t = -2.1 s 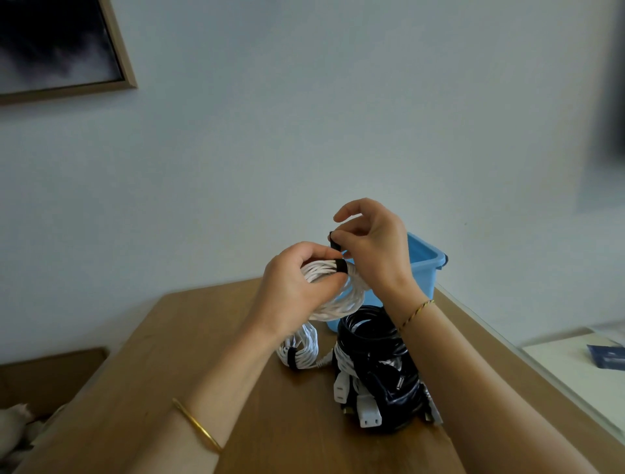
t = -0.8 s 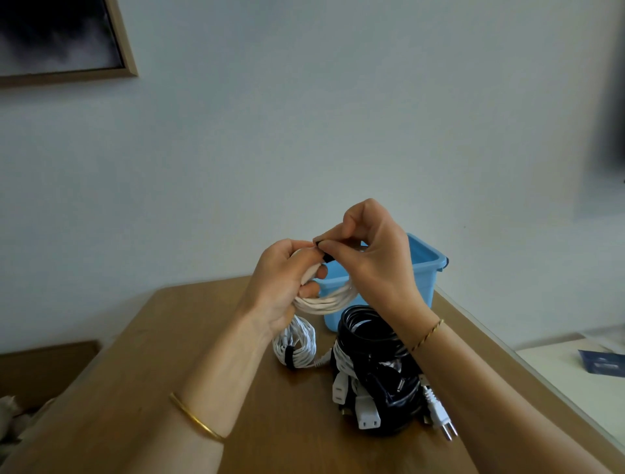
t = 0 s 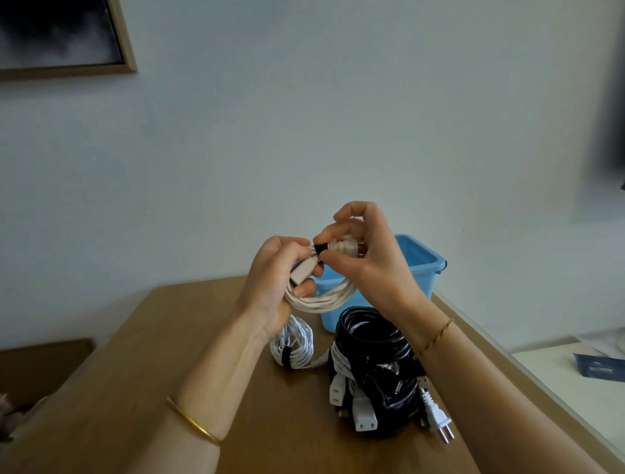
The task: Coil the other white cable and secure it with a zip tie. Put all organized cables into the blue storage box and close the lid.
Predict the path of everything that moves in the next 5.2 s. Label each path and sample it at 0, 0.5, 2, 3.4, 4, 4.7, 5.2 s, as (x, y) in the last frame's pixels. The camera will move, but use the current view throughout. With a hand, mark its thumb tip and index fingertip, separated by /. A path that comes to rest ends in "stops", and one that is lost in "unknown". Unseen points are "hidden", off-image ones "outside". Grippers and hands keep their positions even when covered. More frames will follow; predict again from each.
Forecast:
white coiled cable with black tie: (321, 281) (320, 281) (337, 277) hidden hidden hidden hidden
small white coiled cable with black tie: (292, 344) (292, 344) (295, 346) (342, 270) (326, 279) (326, 279) hidden
small black coiled cable: (369, 328) (369, 328) (369, 328) (369, 328) (371, 329) (340, 225) (348, 269)
black coiled cable: (379, 370) (379, 370) (379, 370) (379, 370) (379, 370) (389, 339) (375, 242)
left hand: (304, 250)/(306, 243) (306, 252)/(305, 250) (294, 338)/(293, 325) (302, 242)/(302, 240) (376, 320)/(372, 314) (333, 234)/(327, 239) (331, 268)/(328, 267)
right hand: (323, 252)/(336, 221) (324, 256)/(328, 214) (333, 279)/(340, 275) (340, 271)/(352, 269) (397, 262)/(392, 267) (389, 313)/(381, 301) (391, 238)/(403, 240)

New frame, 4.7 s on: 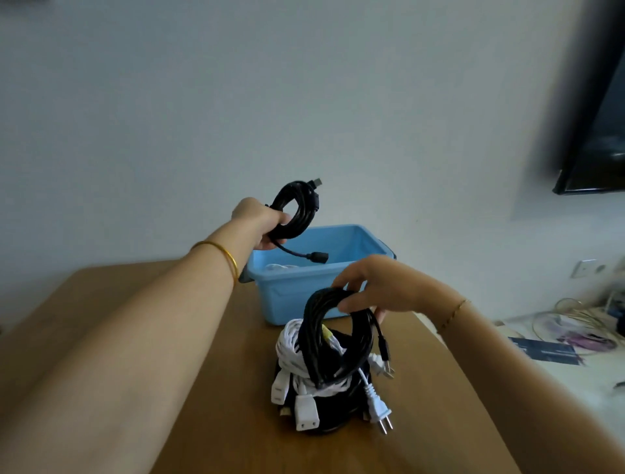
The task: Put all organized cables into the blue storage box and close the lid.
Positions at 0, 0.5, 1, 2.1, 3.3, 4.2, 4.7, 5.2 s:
small black coiled cable: (294, 210) (302, 260) (301, 263) hidden hidden hidden hidden hidden
black coiled cable: (337, 334) (331, 230) (332, 257) (332, 260) hidden hidden hidden hidden
white coiled cable with yellow tag: (303, 354) (303, 354) (303, 354) (307, 244) (299, 227) (237, 261) stops
bunch of black and white coiled cables: (322, 403) (322, 403) (322, 403) (323, 375) (330, 239) (315, 250) (276, 259) (277, 262)
white box lid with gray handle: hidden hidden hidden hidden hidden hidden (371, 260) (357, 260)
left hand: (287, 219)/(280, 224) (284, 255)/(281, 253) (294, 238)/(290, 238) (286, 243)/(287, 244) (286, 237)/(276, 245) (253, 250)/(257, 238) (193, 250)/(195, 233) (278, 238)/(263, 243)
right hand: (339, 305)/(332, 293) (348, 226)/(360, 229) (357, 240)/(353, 244) (325, 358)/(334, 339) (346, 230)/(359, 229) (306, 232)/(301, 229) (289, 212)/(280, 192) (330, 279)/(329, 253)

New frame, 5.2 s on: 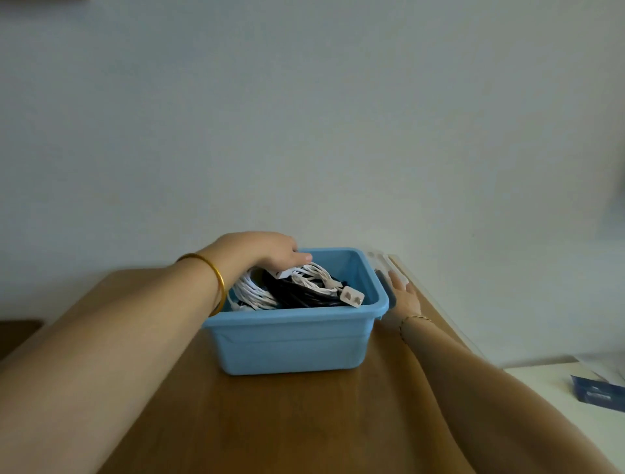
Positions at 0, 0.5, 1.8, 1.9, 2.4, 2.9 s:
bunch of black and white coiled cables: (307, 286) (303, 298) hidden hidden hidden hidden
white box lid with gray handle: (402, 283) (412, 293) (285, 283) (286, 283) (285, 287) (275, 277)
left hand: (310, 254)/(293, 258) (360, 300)/(367, 293) (209, 263)/(204, 278) (207, 269)/(208, 284) (215, 270)/(195, 282) (218, 268)/(198, 255)
right hand: (369, 302)/(368, 270) (374, 295)/(371, 279) (358, 263)/(356, 268) (365, 265)/(353, 258) (363, 270)/(382, 250) (359, 260)/(372, 233)

